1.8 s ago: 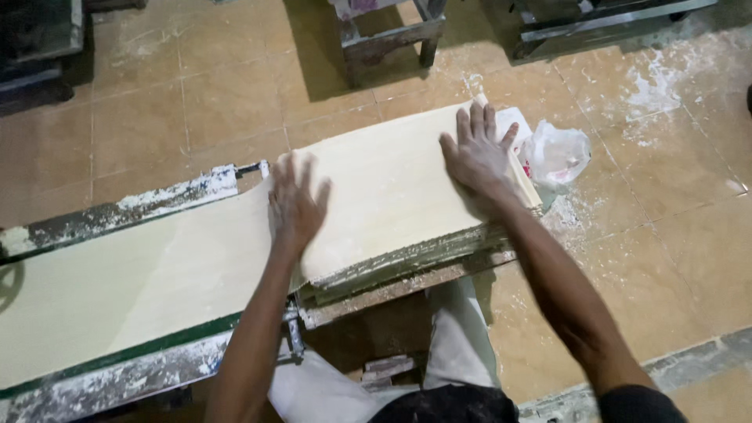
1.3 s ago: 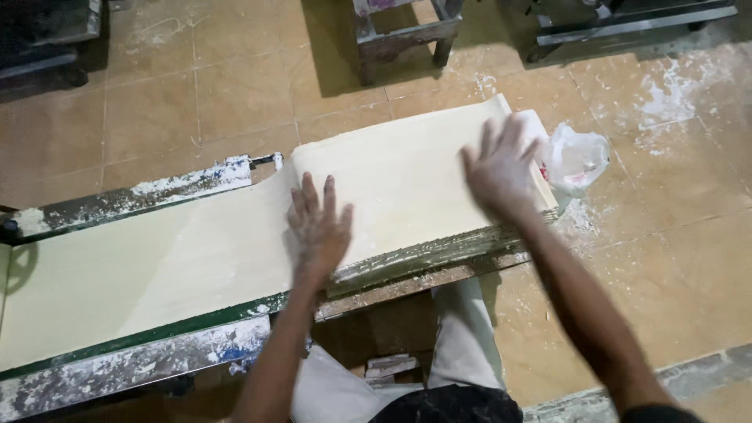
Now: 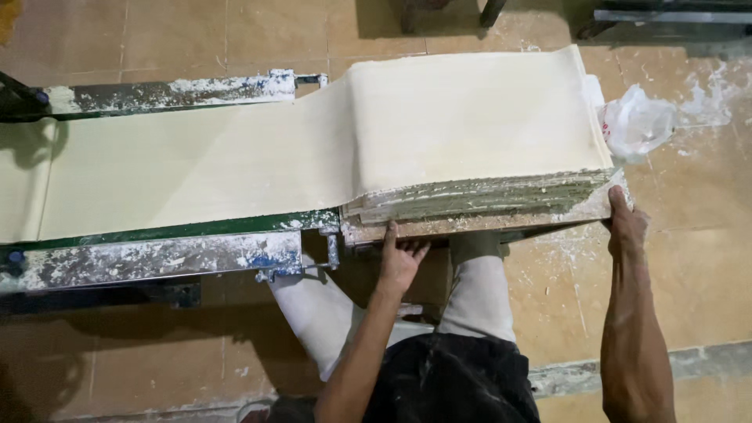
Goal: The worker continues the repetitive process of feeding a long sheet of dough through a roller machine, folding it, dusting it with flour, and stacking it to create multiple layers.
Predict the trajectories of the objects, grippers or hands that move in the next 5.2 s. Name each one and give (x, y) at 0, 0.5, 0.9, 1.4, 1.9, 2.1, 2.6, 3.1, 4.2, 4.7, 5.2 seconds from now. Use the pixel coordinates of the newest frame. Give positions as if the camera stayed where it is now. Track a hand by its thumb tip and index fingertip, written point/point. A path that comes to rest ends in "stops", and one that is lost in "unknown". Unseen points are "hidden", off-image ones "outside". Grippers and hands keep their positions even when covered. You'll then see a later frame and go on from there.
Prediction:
long pale dough sheet: (341, 147) (336, 141) (303, 160) (294, 173) (272, 136) (327, 133) (372, 120) (386, 124) (402, 115) (421, 116) (443, 97)
white plastic flour bag: (637, 125) (637, 125) (637, 125) (637, 125) (637, 125) (637, 125) (637, 125) (637, 125) (614, 126) (620, 129) (620, 129)
floury wooden board: (488, 222) (445, 220) stops
left hand: (394, 231)/(396, 225) (381, 224)/(380, 211) (203, 232)/(170, 236) (147, 231)/(141, 235) (278, 150)/(254, 135) (430, 139)/(440, 117) (612, 163)/(617, 141) (631, 203)/(612, 180) (516, 209)/(525, 192) (456, 189)/(452, 178) (429, 150)/(402, 109)
right hand: (613, 183)/(612, 186) (469, 149)/(497, 105) (167, 187)/(156, 150) (107, 133)/(110, 123) (239, 34)/(227, 22) (388, 23)/(383, 16) (530, 51)/(524, 41) (556, 63)/(548, 51) (624, 145)/(618, 145) (439, 138)/(452, 102) (443, 103)/(434, 77)

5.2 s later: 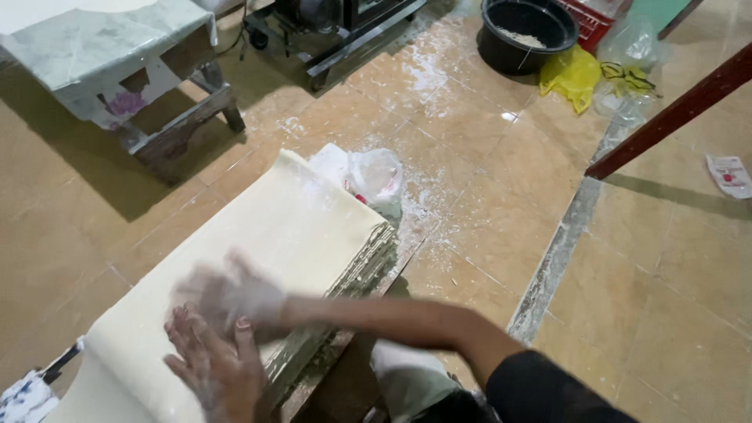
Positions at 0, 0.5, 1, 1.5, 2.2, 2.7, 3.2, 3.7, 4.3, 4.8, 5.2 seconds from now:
long pale dough sheet: (200, 300) (175, 379) outside outside outside outside outside outside (136, 394) (152, 374) (154, 374)
left hand: (237, 336)/(180, 322) (183, 366)/(142, 343) outside outside outside outside (295, 311)/(291, 295) (373, 280)/(367, 264) (423, 257)/(412, 247) (438, 243)/(416, 235) (407, 264)/(398, 249)
right hand: (222, 273)/(185, 274) (244, 249)/(238, 215) outside outside outside outside (164, 254)/(191, 233) (219, 206)/(210, 207) (268, 169)/(265, 164) (291, 154)/(281, 150) (286, 207)/(289, 169)

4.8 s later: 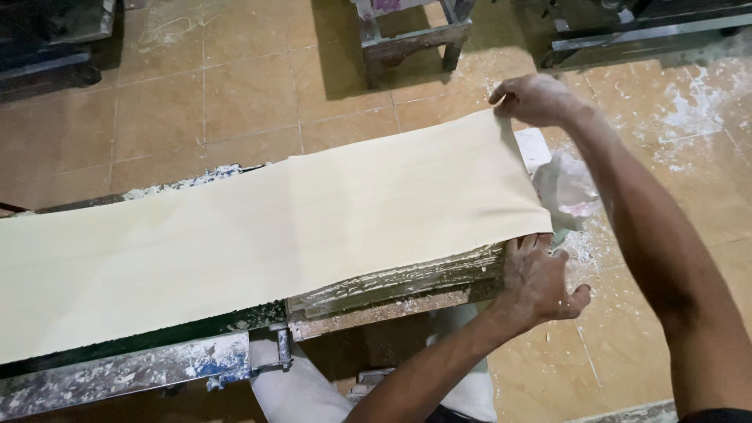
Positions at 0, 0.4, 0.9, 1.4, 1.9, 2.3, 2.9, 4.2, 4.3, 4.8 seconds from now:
long pale dough sheet: (305, 223) (306, 225) (311, 220) (299, 226) (304, 222) (304, 229) (317, 229) (325, 222) stops
white plastic flour bag: (568, 190) (568, 190) (561, 187) (554, 194) (573, 185) (573, 185) (573, 185) (734, 96) (734, 96) (641, 162)
floury wooden board: (399, 308) (399, 308) (399, 308) (399, 308) (399, 308) (399, 308) (399, 308) (399, 308) (399, 308) (451, 296)
left hand: (588, 298)/(566, 272) (543, 293)/(542, 272) (512, 296)/(503, 241) (392, 262)/(387, 246) (358, 244)/(341, 201) (337, 155)/(320, 137) (425, 231)/(415, 203) (748, 89)/outside outside (658, 168)/(676, 101)
right hand: (499, 120)/(492, 111) (464, 166)/(488, 132) (567, 169)/(568, 169) (552, 184)/(544, 177) (407, 182)/(420, 150) (378, 169)/(393, 146) (467, 232)/(484, 200) (572, 158)/(580, 149) (575, 161)/(585, 154) (576, 160)/(586, 163)

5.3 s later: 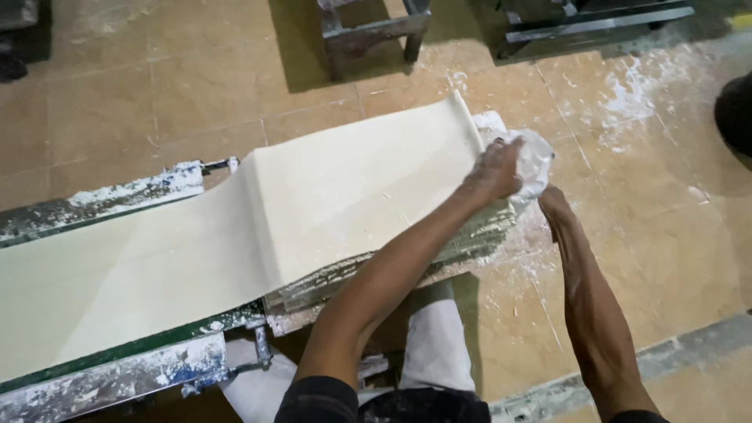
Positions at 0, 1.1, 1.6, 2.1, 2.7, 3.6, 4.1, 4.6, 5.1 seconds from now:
long pale dough sheet: (288, 223) (288, 223) (276, 222) (226, 245) (216, 253) (225, 232) (269, 214) (278, 214) (278, 213)
white plastic flour bag: (528, 167) (525, 152) (522, 161) stops
floury wooden board: (423, 278) (391, 287) stops
left hand: (534, 186)/(543, 133) (487, 170)/(493, 141) (361, 287)/(358, 277) (171, 331)/(156, 327) (15, 370)/(15, 378) (314, 236)/(313, 227) (514, 250)/(509, 238) (489, 275)/(494, 250) (485, 276)/(475, 228)
right hand: (510, 182)/(523, 179) (526, 122)/(539, 142) (293, 220)/(285, 194) (236, 224)/(242, 183) outside/(3, 252) (268, 109)/(266, 104) (428, 106)/(421, 92) (430, 182)/(429, 146) (539, 162)/(532, 168)

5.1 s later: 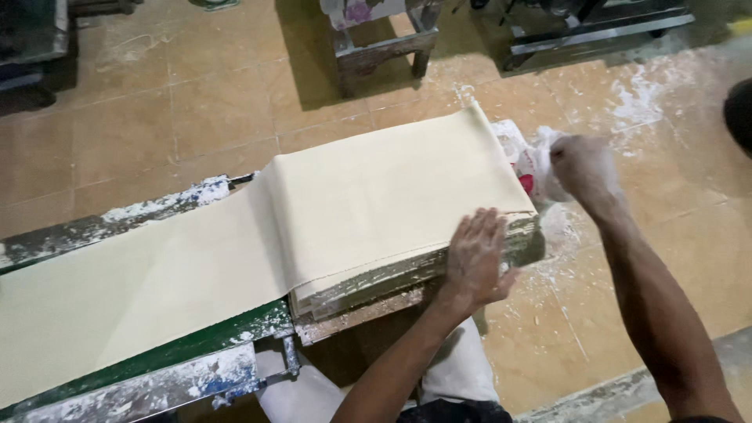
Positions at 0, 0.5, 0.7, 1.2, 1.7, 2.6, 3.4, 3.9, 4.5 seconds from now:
long pale dough sheet: (305, 223) (295, 230) (297, 232) (295, 239) (317, 231) (318, 226) (306, 229) (300, 229) (287, 228)
left hand: (517, 277)/(504, 230) (392, 271)/(353, 237) (434, 316)/(423, 285) (383, 283)/(387, 276) (457, 238)/(448, 239) (438, 219)/(436, 223) (432, 252)/(418, 222) (372, 290)/(372, 261) (270, 303)/(276, 303)
right hand: (562, 165)/(555, 171) (520, 167)/(514, 154) (398, 195)/(411, 166) (388, 216)/(396, 181) (494, 227)/(493, 219) (474, 217)/(472, 198) (407, 180)/(407, 152) (361, 193)/(352, 158) (508, 171)/(525, 178)

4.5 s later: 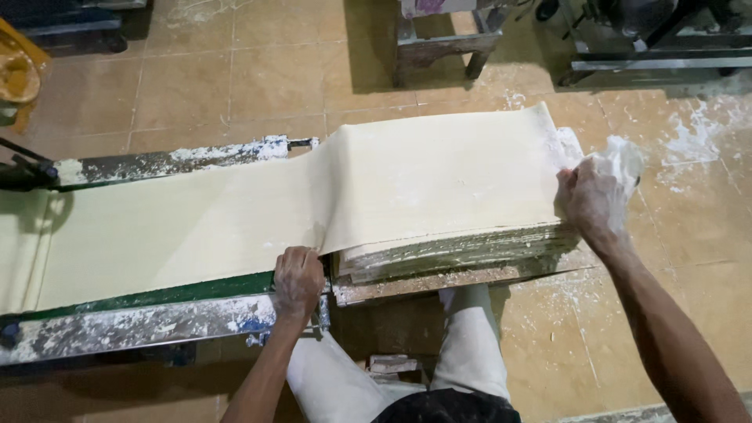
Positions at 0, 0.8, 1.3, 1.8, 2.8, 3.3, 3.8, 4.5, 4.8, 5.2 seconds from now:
long pale dough sheet: (335, 197) (329, 208) (295, 221) (291, 229) (330, 195) (362, 197) (377, 191) (355, 201) (346, 197) (349, 204)
left hand: (311, 264)/(316, 265) (451, 284)/(436, 237) (189, 289)/(147, 300) (146, 291)/(145, 296) (490, 214)/(490, 194) (621, 250)/(601, 230) (563, 252)/(558, 235) (445, 221)/(441, 208) (432, 184)/(417, 169) (420, 167)/(405, 142)
right hand: (566, 176)/(582, 187) (442, 153)/(468, 129) (151, 244)/(135, 216) (132, 200)/(140, 196) (419, 96)/(415, 96) (522, 102)/(518, 106) (552, 162)/(557, 132) (582, 180)/(570, 169) (444, 173)/(456, 163) (398, 176)/(400, 153)

